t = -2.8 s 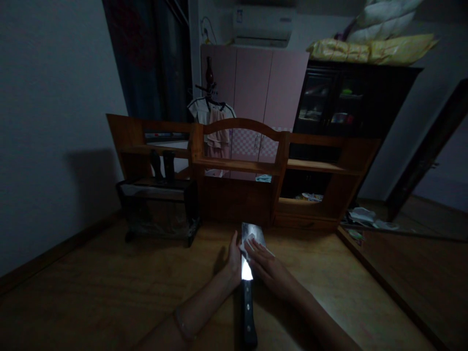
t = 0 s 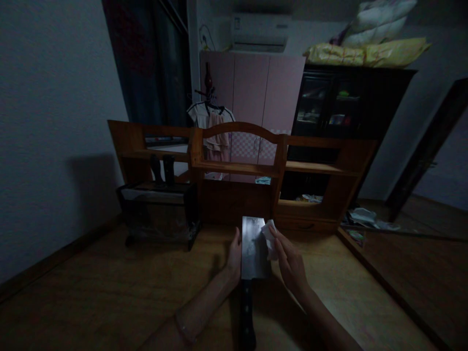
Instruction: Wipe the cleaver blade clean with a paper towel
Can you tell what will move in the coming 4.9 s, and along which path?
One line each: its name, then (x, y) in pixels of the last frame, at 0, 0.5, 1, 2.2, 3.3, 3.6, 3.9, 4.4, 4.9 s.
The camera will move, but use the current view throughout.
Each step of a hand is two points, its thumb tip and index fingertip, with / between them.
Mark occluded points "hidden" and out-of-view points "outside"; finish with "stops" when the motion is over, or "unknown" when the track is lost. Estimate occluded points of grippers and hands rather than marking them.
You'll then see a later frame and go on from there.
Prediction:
white paper towel: (270, 239) (255, 239) (251, 248) (260, 264) (258, 271) (257, 273) (257, 278) (265, 283) (269, 261)
right hand: (278, 243)/(271, 228) (257, 259)/(252, 237) (256, 263)/(248, 244) (266, 255)/(254, 263) (263, 254)/(251, 263) (259, 258)/(246, 266) (261, 258)/(248, 274) (262, 257)/(253, 280) (274, 244)/(266, 259)

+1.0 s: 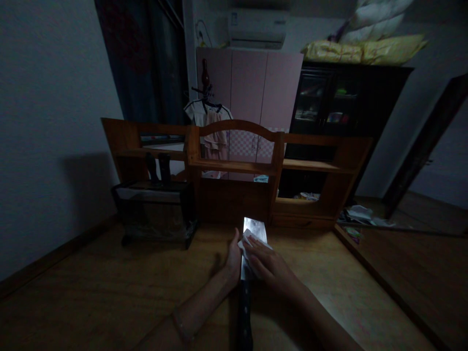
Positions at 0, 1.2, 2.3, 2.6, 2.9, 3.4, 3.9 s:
white paper towel: (248, 246) (257, 262) (255, 269) (253, 270) (254, 276) (262, 281) (266, 259)
right hand: (253, 260)/(245, 242) (262, 253)/(251, 261) (259, 252)/(247, 261) (256, 255)/(243, 263) (257, 256)/(245, 272) (258, 255)/(250, 277) (271, 241)/(263, 256)

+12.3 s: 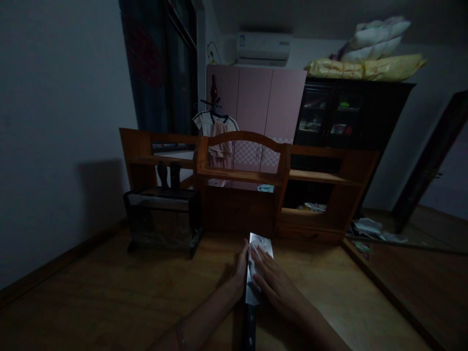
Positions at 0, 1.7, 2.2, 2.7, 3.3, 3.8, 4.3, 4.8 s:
white paper towel: (257, 266) (264, 284) (267, 280) (270, 277) (265, 269) (271, 277) stops
right hand: (258, 277)/(255, 250) (267, 272)/(258, 270) unknown

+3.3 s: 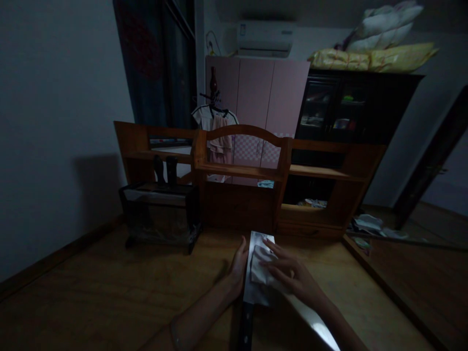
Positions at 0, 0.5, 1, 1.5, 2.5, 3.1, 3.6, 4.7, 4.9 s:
white paper towel: (263, 265) (270, 273) (270, 274) (270, 274) (267, 274) (265, 274) (264, 275) stops
right hand: (272, 269)/(264, 264) (281, 253)/(277, 250) (280, 256)/(271, 260) (279, 258)/(270, 264) (268, 266)/(261, 262) (260, 272)/(257, 262) (261, 268)/(257, 262) (266, 263)/(263, 263) (267, 262)/(262, 259)

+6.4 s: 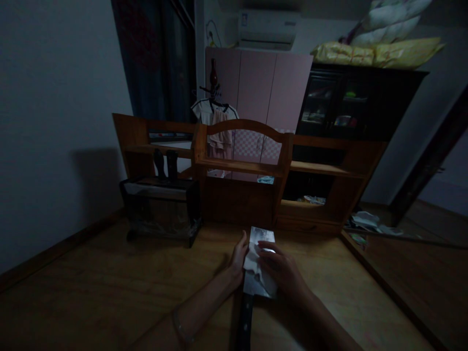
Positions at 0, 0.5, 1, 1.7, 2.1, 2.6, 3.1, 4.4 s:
white paper towel: (259, 267) (258, 267) (263, 248) (268, 243) (259, 247) (267, 242) (270, 240) (254, 256)
right hand: (263, 261)/(257, 256) (264, 265)/(257, 256) (269, 255)/(261, 242) (268, 253)/(267, 233) (261, 265)/(257, 241) (268, 257)/(264, 237) (272, 250)/(270, 232) (260, 266)/(251, 246)

